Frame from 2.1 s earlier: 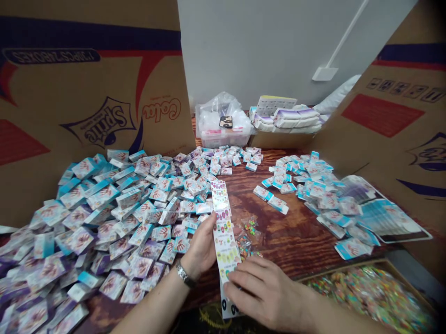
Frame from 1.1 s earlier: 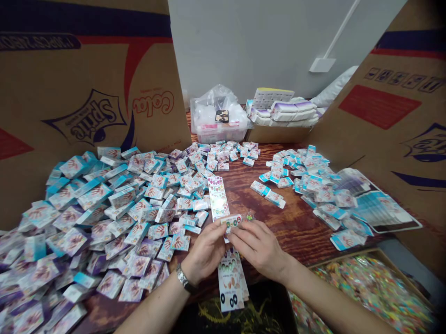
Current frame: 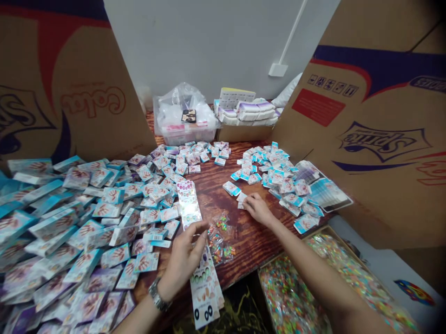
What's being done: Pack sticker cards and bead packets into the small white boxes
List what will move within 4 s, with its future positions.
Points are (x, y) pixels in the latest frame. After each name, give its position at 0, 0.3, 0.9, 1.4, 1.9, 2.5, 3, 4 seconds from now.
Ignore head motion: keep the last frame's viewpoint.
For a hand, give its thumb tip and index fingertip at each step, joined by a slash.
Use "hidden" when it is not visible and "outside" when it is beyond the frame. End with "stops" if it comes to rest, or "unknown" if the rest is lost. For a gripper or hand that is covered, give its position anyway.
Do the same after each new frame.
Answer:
nail sticker strip: (242, 204) (234, 216) (226, 220) (229, 220) (223, 219) (220, 229) (212, 234) hidden
small white and blue box: (242, 198) (230, 224) (184, 226) (199, 231) (210, 231) (207, 241) (205, 241) (205, 234)
left hand: (207, 235)/(209, 226) (222, 232)/(231, 208) (189, 233)/(182, 214) (203, 239)/(196, 220) (206, 241)/(207, 224) (208, 254)/(207, 234) (209, 253)/(205, 231) (201, 245)/(205, 224)
right hand: (245, 202)/(245, 206) (233, 222)/(234, 224) (225, 218)/(222, 216) (232, 218)/(226, 213) (230, 217)/(226, 215) (224, 239)/(218, 240) (220, 249)/(212, 246) (213, 234)/(208, 229)

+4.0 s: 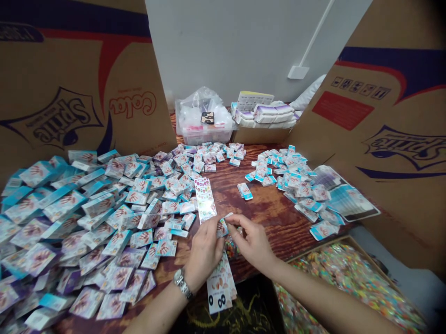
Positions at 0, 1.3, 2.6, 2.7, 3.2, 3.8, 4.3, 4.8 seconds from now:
nail sticker strip: (206, 206) (206, 206) (206, 206) (206, 206) (208, 237) (198, 255) (210, 232) (212, 229)
left hand: (217, 237)/(223, 217) (219, 236)/(229, 218) (163, 174)/(151, 150) (153, 164)/(134, 136) (199, 234)/(201, 222) (200, 217)/(210, 217) (221, 245)/(224, 243) (206, 230)/(214, 221)
right hand: (231, 226)/(225, 221) (233, 225)/(231, 214) (224, 210)/(217, 199) (217, 216)/(210, 204) (210, 238)/(202, 222) (231, 281)/(214, 284) (223, 214)/(215, 208) (237, 228)/(227, 219)

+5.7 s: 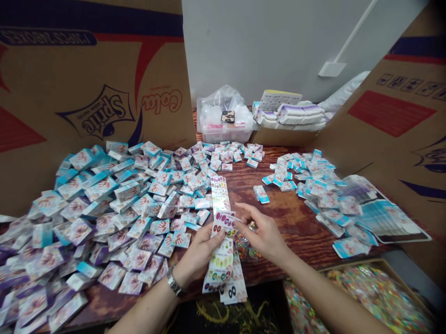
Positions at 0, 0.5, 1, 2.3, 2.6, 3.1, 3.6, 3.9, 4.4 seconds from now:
nail sticker strip: (221, 249) (228, 244) (218, 245) (227, 225) (222, 226) (229, 226) (262, 190) (258, 194) (265, 210)
small white and blue box: (261, 194) (261, 194) (261, 194) (261, 194) (261, 194) (261, 194) (269, 194) (266, 200) (251, 220)
left hand: (228, 231)/(231, 225) (235, 248)/(234, 227) (224, 261)/(225, 246) (231, 239)/(235, 233) (221, 229)/(226, 221) (230, 227)/(236, 226) (252, 218)/(250, 208) (242, 213)/(247, 202) (240, 225)/(244, 210)
right hand: (238, 224)/(236, 209) (231, 222)/(234, 227) (237, 192)/(230, 191) (234, 211)/(228, 203) (233, 241)/(218, 234) (237, 225)/(233, 222) (263, 194)/(260, 196) (257, 197)/(257, 200) (265, 210)/(258, 214)

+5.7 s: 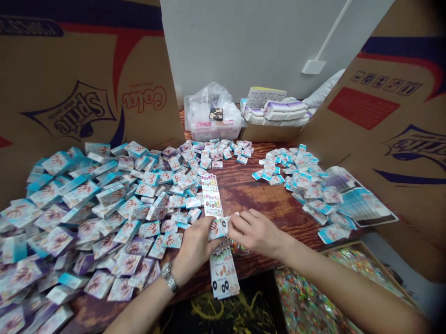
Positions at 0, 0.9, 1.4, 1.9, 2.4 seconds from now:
small white and blue box: (215, 229) (220, 223) (227, 225) (223, 224) (219, 227)
left hand: (222, 236)/(218, 223) (219, 233)/(222, 212) (222, 237)/(229, 221) (221, 235)/(221, 210) (217, 230)/(212, 203)
right hand: (236, 229)/(231, 231) (228, 227)/(226, 223) (230, 224)/(229, 210) (227, 222)/(225, 219) (230, 233)/(221, 219)

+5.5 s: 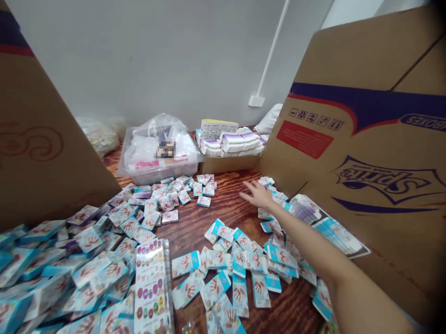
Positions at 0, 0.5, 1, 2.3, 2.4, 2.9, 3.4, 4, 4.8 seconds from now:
nail sticker strip: (151, 292) (151, 292) (151, 292) (151, 292) (151, 292) (151, 292) outside (161, 316) outside
right hand: (240, 193)/(244, 182) (256, 185)/(264, 180) (221, 232)/(217, 215) outside outside outside outside (153, 300)/(149, 280) unknown

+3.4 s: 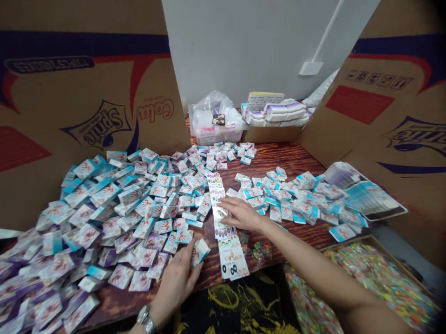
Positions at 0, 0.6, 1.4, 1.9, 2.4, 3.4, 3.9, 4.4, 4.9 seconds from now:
nail sticker strip: (224, 224) (221, 213) (222, 239) (225, 238) (221, 232) (272, 238) (267, 246) (263, 248) (267, 244)
small white and blue box: (200, 251) hidden hidden hidden hidden (209, 248) (210, 249) (210, 245) (202, 239)
left hand: (197, 262)/(196, 238) (212, 246)/(216, 236) (203, 229)/(211, 232) (210, 240)/(222, 236) (211, 246)/(215, 231) (203, 251)/(205, 240) (198, 254)/(206, 243) (205, 252)/(207, 237) (201, 248)/(199, 228)
right hand: (222, 220)/(216, 204) (223, 193)/(220, 186) (222, 268)/(216, 270) (230, 222)/(221, 219) (221, 254)/(212, 248) (273, 235)/(272, 239) (266, 245)/(269, 246) (265, 245)/(260, 244) (264, 242)/(262, 237)

